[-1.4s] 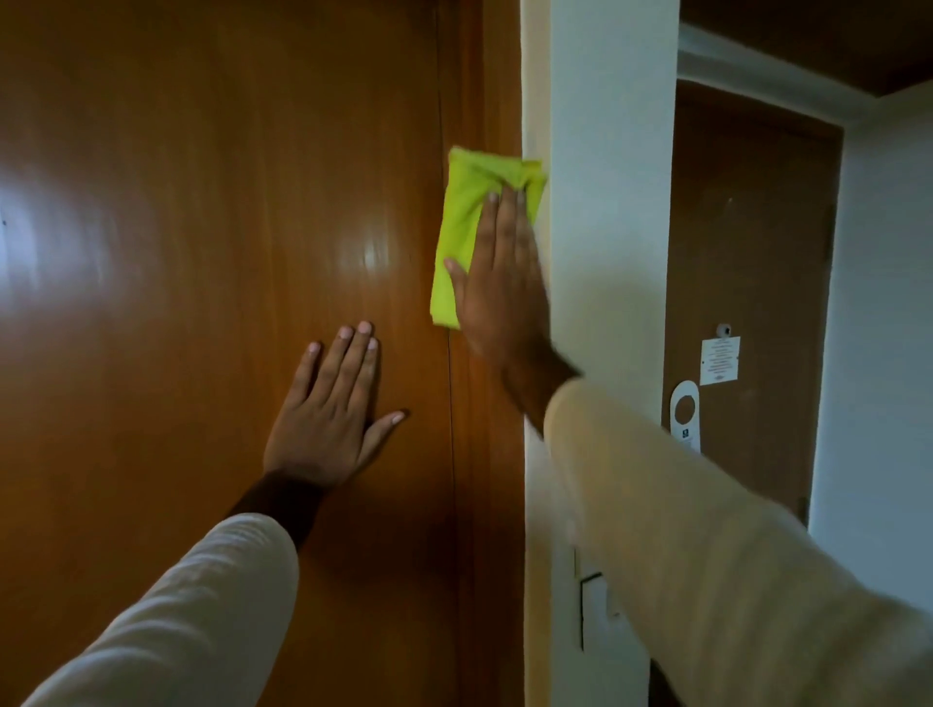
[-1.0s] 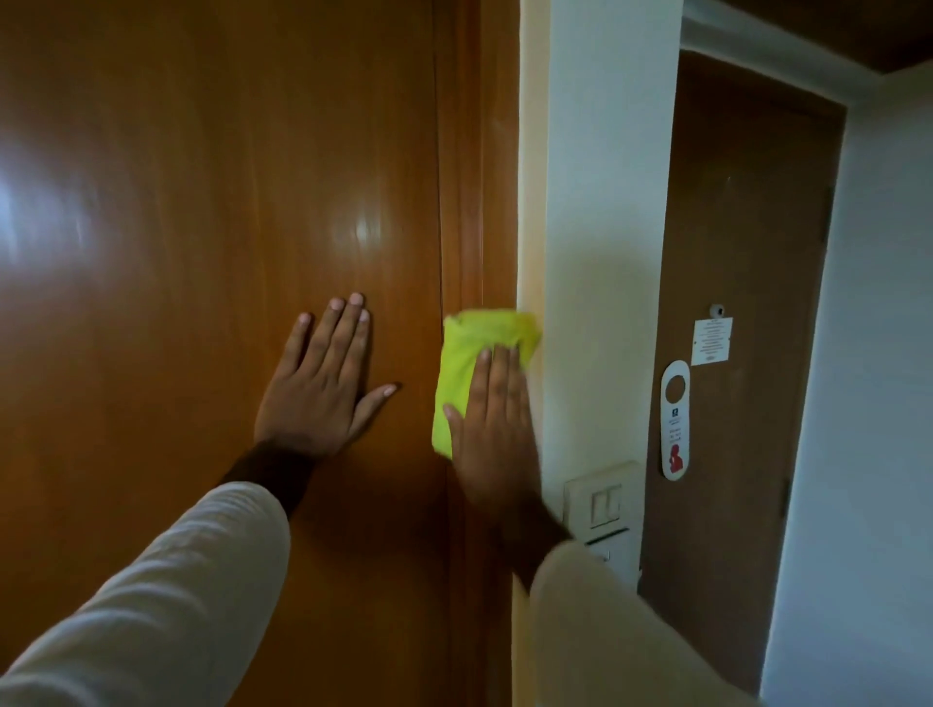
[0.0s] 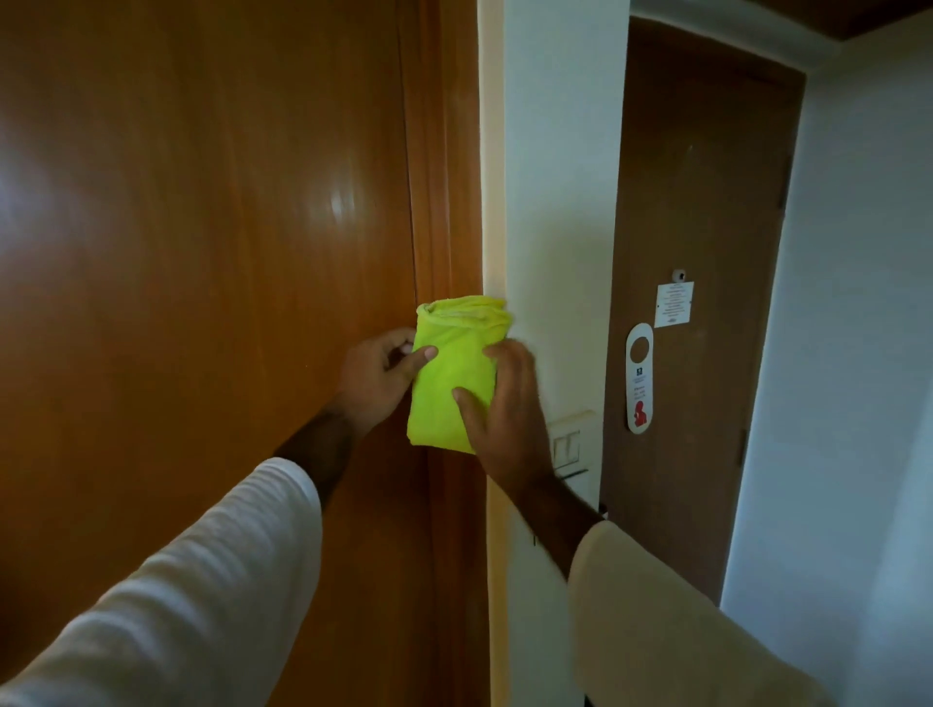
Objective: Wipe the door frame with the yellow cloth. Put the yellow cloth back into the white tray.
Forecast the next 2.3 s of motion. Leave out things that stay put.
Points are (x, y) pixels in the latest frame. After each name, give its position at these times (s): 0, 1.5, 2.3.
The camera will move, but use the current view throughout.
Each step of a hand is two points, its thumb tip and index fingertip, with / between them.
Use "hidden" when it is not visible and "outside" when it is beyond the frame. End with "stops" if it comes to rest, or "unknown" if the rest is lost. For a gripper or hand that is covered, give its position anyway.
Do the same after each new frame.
yellow cloth: (455, 375) outside outside
left hand: (433, 348)/(435, 355) outside outside
right hand: (458, 385)/(491, 345) outside outside

